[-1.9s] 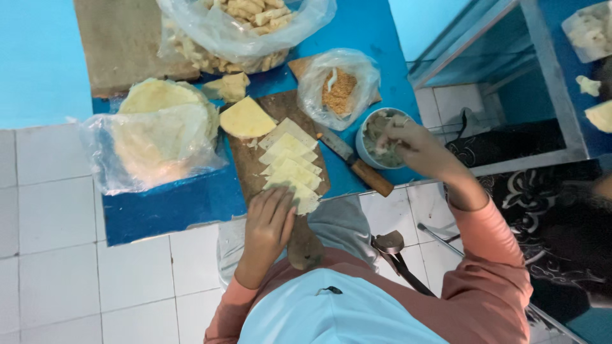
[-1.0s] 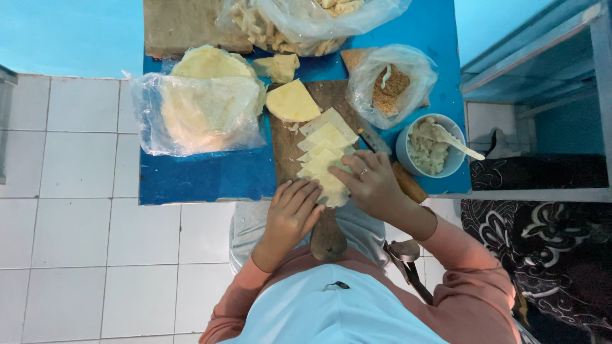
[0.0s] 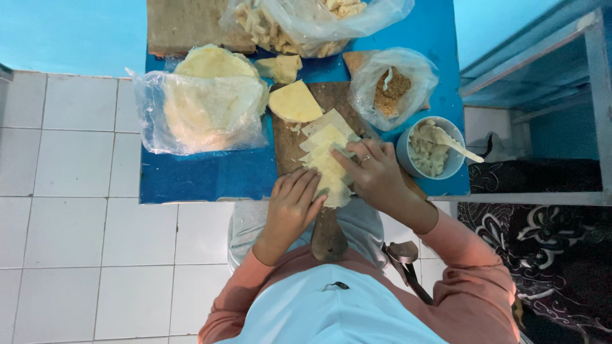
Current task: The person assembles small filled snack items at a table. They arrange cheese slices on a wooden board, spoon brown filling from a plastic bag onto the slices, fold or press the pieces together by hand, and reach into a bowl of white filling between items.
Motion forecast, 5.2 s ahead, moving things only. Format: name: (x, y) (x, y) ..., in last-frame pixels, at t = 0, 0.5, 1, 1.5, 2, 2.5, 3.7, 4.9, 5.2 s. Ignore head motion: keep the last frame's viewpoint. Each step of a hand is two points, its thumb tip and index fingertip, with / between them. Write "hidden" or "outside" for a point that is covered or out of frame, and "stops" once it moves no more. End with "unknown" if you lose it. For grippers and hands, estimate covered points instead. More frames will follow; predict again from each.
white plastic filling spoon: (387, 78) (387, 78) (387, 78) (387, 78) (387, 78) (387, 78) (400, 76) (362, 158) (348, 178)
left hand: (324, 197)/(319, 174) (322, 186)/(316, 164) (322, 180)/(319, 158) (324, 178)/(321, 157) (324, 177)/(321, 155) (324, 177)/(321, 155) (320, 177)/(314, 161) (310, 196)/(304, 176) (306, 193)/(304, 180)
right hand: (350, 171)/(334, 151) (358, 160)/(334, 142) (350, 160)/(338, 136) (364, 151)/(340, 125) (360, 139)/(344, 119) (363, 132)/(342, 108) (387, 70)/(403, 25) (378, 150)/(389, 119) (366, 181)/(380, 162)

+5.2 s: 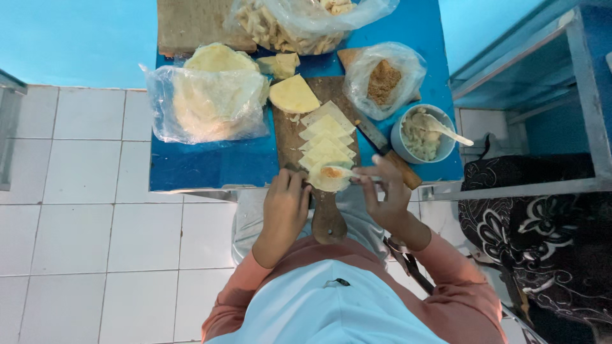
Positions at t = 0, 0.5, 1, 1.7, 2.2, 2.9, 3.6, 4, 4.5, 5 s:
white plastic filling spoon: (346, 173) (355, 164) (391, 92) stops
left hand: (307, 189)/(305, 176) (308, 184)/(309, 173) (316, 184)/(322, 170) (318, 187)/(322, 176) (320, 186)/(322, 169) (316, 185)/(316, 174) (311, 183)/(310, 173) (313, 185)/(310, 173) (319, 188)/(318, 176) (312, 186)/(309, 173)
right hand: (364, 176)/(376, 157) (372, 175)/(384, 164) (372, 137)/(401, 105) (334, 181)/(351, 154) (331, 185)/(353, 157) (336, 184)/(358, 151) (327, 186)/(350, 161) (335, 184)/(355, 156) (332, 187)/(352, 157) (325, 188)/(339, 168)

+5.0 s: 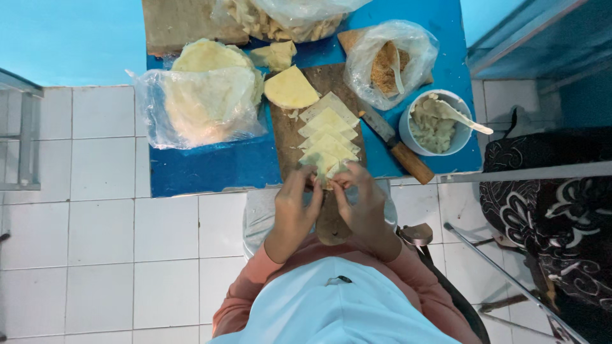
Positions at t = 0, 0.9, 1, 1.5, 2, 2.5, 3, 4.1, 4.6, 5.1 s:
thin yellow pastry wrapper: (326, 178) (332, 180) (332, 180) (332, 175) (331, 173) (332, 173) (332, 171) (328, 164) (341, 157) (405, 24)
left hand: (319, 182)/(315, 169) (322, 193)/(325, 172) (322, 194)/(324, 171) (328, 190)/(329, 169) (325, 178)/(323, 154) (326, 179)/(327, 162) (321, 174)/(324, 168) (314, 156)/(310, 141) (332, 160)/(311, 130) (313, 155)/(302, 135)
right hand: (333, 182)/(347, 162) (339, 195)/(338, 169) (337, 195)/(333, 172) (339, 185)/(346, 161) (338, 173)/(342, 143) (336, 182)/(338, 168) (336, 165)/(331, 145) (331, 153)/(328, 137) (349, 160)/(343, 114) (394, 24)/outside

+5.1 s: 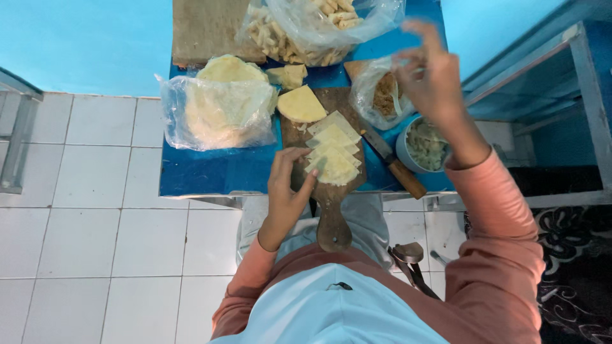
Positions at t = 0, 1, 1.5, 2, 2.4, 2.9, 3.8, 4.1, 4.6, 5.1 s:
white plastic filling spoon: (396, 99) (403, 91) (368, 149) (346, 167) (342, 175) (400, 103) (388, 110) stops
left hand: (315, 170)/(307, 152) (319, 172)/(312, 158) (317, 182)/(306, 168) (314, 174)/(309, 165) (315, 173)/(310, 163) (325, 182)/(328, 170) (329, 183)/(333, 172) (329, 183)/(332, 173) (328, 183)/(329, 174) (322, 182)/(324, 175)
right hand: (392, 63)/(406, 25) (419, 87)/(432, 70) (399, 150)/(409, 131) (370, 182)/(376, 175) (367, 201)/(369, 197) (410, 129)/(420, 114) (351, 178)/(366, 157) (342, 180)/(355, 165) (340, 194)/(344, 175) (335, 186)/(340, 167)

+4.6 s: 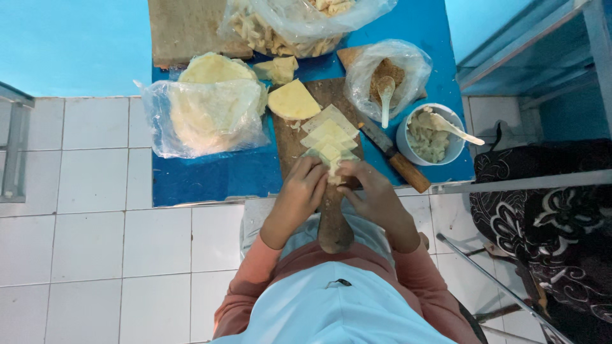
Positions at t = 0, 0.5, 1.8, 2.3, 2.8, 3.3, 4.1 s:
thin yellow pastry wrapper: (334, 173) (332, 170) (328, 165) (327, 162) (334, 149) (354, 163) hidden
left hand: (327, 178)/(327, 168) (320, 178)/(322, 170) (317, 163)/(319, 157) (319, 157)/(316, 151) (318, 150)/(313, 132) (319, 156)/(302, 125) (322, 159)/(314, 140)
right hand: (340, 188)/(343, 169) (334, 180)/(338, 161) (330, 163)/(327, 151) (331, 157)/(324, 142) (339, 141)/(353, 114) (350, 174)/(335, 136) (388, 103)/(397, 73)

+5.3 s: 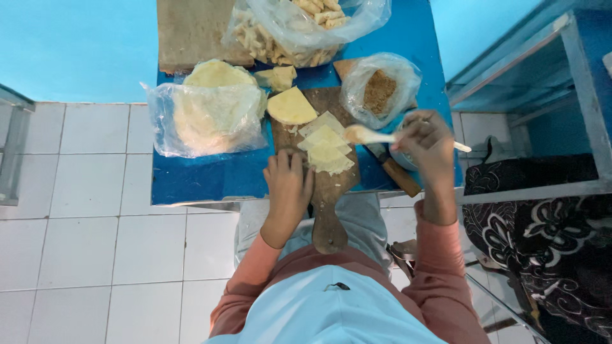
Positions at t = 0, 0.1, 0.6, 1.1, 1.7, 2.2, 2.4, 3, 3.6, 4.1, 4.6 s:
white plastic filling spoon: (368, 137) (355, 149) (337, 162) (361, 137) (371, 120) stops
left hand: (312, 171)/(304, 158) (310, 169)/(305, 160) (308, 158)/(302, 153) (307, 169)/(302, 148) (315, 166)/(319, 155) (318, 170)/(322, 162) (317, 169)/(320, 157) (318, 170)/(318, 155) (319, 181)/(319, 166) (318, 165)/(321, 157) (318, 170)/(318, 161)
right hand: (402, 138)/(409, 119) (383, 148)/(390, 130) (359, 169)/(360, 167) (384, 142)/(392, 139) (350, 162)/(360, 145) (340, 163)/(347, 149) (329, 168)/(334, 153) (325, 170)/(329, 159) (333, 171)/(336, 153) (333, 164)/(335, 143) (331, 167)/(327, 145)

